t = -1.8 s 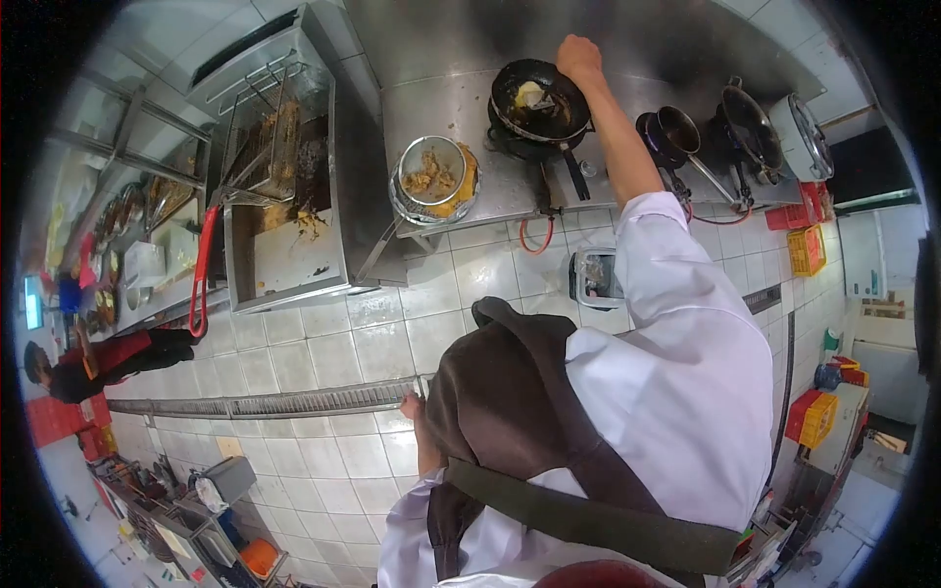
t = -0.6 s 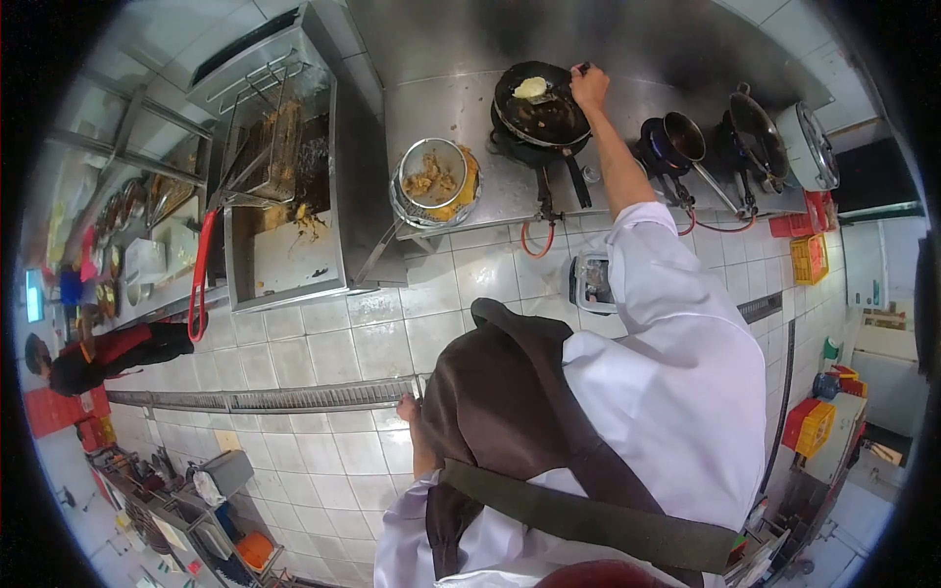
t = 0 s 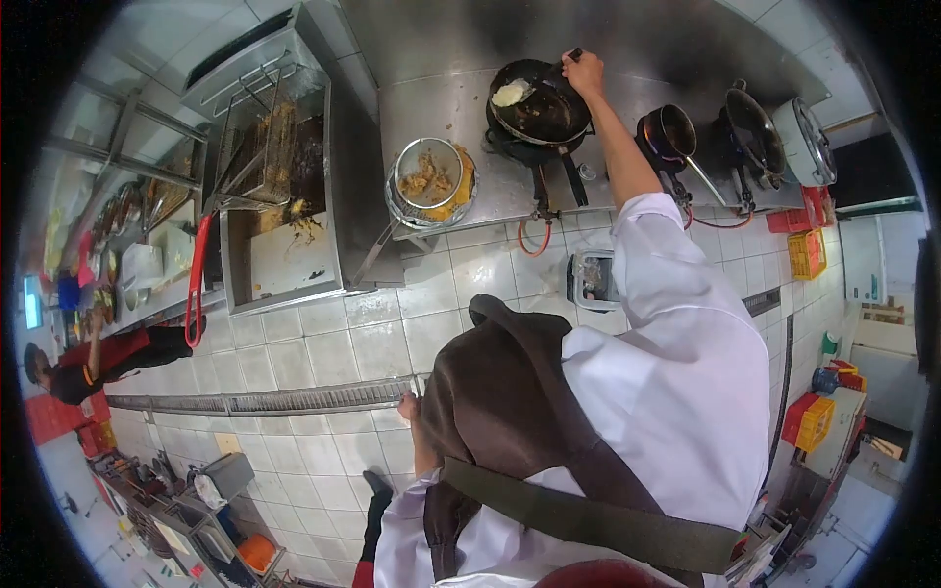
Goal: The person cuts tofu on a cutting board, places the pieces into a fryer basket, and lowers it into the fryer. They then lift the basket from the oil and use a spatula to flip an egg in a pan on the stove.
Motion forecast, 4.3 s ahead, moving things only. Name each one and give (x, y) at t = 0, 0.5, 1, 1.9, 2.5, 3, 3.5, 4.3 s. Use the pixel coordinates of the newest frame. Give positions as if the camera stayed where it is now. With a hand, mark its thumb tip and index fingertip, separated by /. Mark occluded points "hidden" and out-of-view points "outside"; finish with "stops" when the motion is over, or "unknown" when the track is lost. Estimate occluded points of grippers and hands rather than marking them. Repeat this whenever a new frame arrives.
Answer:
metal spatula with dark handle: (547, 73) (551, 87) (527, 56) (546, 78) (553, 73) (556, 80) (554, 82) (557, 88)
left hand: (406, 384)/(409, 388) (408, 383)/(411, 387) (356, 423)/(364, 416) (405, 374)/(404, 375) (417, 391)/(417, 394) (418, 393)/(415, 398) (415, 395)/(416, 398) (405, 389)/(410, 393)
right hand: (564, 52)/(566, 54) (566, 63)/(567, 64) (534, 21)/(545, 21) (555, 43)/(567, 45) (562, 40)/(571, 43) (563, 44)/(573, 46) (568, 53)/(578, 56) (581, 75)/(580, 75)

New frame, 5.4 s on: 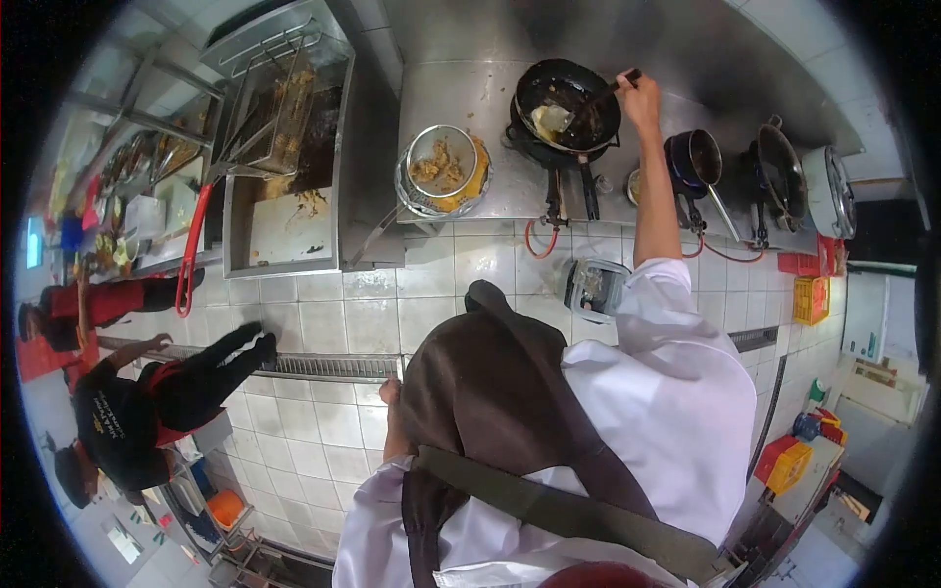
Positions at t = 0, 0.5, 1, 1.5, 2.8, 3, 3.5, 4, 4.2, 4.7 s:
metal spatula with dark handle: (594, 100) (600, 99) (594, 105) (591, 105) (588, 96) (589, 98) (600, 97) (606, 103) (614, 94) (615, 101)
fried egg: (548, 121) (546, 119) (541, 118) (541, 112) (535, 95) (531, 98) (546, 98) (551, 103) (558, 92) (560, 95)
right hand: (619, 73)/(622, 76) (630, 75)/(633, 77) (623, 84)/(627, 77) (621, 80)/(624, 80) (617, 88)/(616, 91) (622, 93)/(619, 94) (628, 86)/(625, 88) (636, 92)/(634, 94) (647, 88)/(645, 91) (649, 97)/(647, 99)

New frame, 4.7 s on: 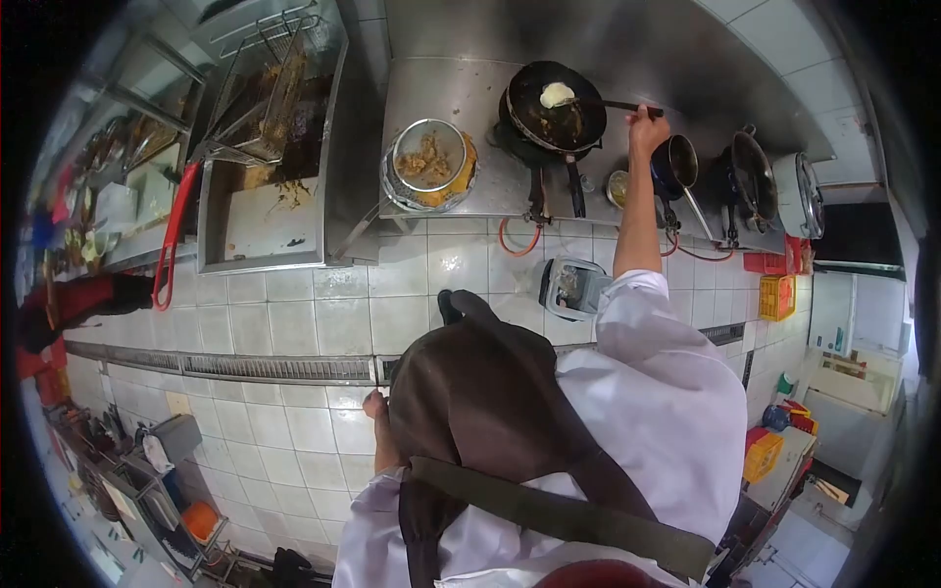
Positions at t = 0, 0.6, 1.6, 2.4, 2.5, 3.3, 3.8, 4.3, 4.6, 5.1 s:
metal spatula with dark handle: (609, 104) (611, 102) (599, 97) (581, 96) (581, 95) (566, 87) (586, 84) (604, 97) (603, 105) (596, 97)
fried egg: (556, 96) (557, 92) (532, 111) (532, 112) (532, 113) (537, 110) stops
left hand: (375, 384)/(379, 387) (368, 377)/(375, 382) (369, 373)/(372, 377) stops
right hand: (641, 103)/(639, 104) (645, 100)/(644, 102) (625, 79)/(625, 83) (602, 75)/(604, 77) (601, 76)/(603, 77) (574, 69)/(581, 63) (602, 68)/(604, 66) (617, 73)/(621, 73) stops

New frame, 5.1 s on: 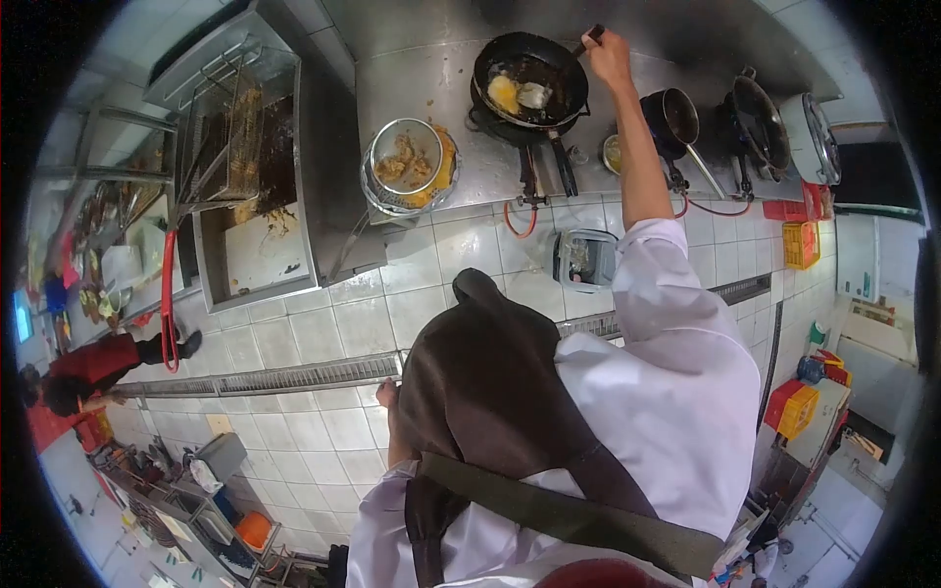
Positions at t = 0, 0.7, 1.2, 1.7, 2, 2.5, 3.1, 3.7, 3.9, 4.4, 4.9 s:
metal spatula with dark handle: (566, 65) (557, 63) (562, 63) (563, 61) (565, 65) (564, 68) (568, 62) (579, 75) (576, 68) (572, 73) (587, 77)
right hand: (582, 33)/(586, 35) (578, 33)/(581, 34) (581, 37)/(583, 38) (584, 32)/(586, 33) (584, 35)/(587, 36) (585, 39)/(590, 42) (595, 41)/(604, 47) (602, 48)/(605, 49) (602, 45)/(604, 47) (595, 48)/(598, 49) (607, 50)/(611, 50)

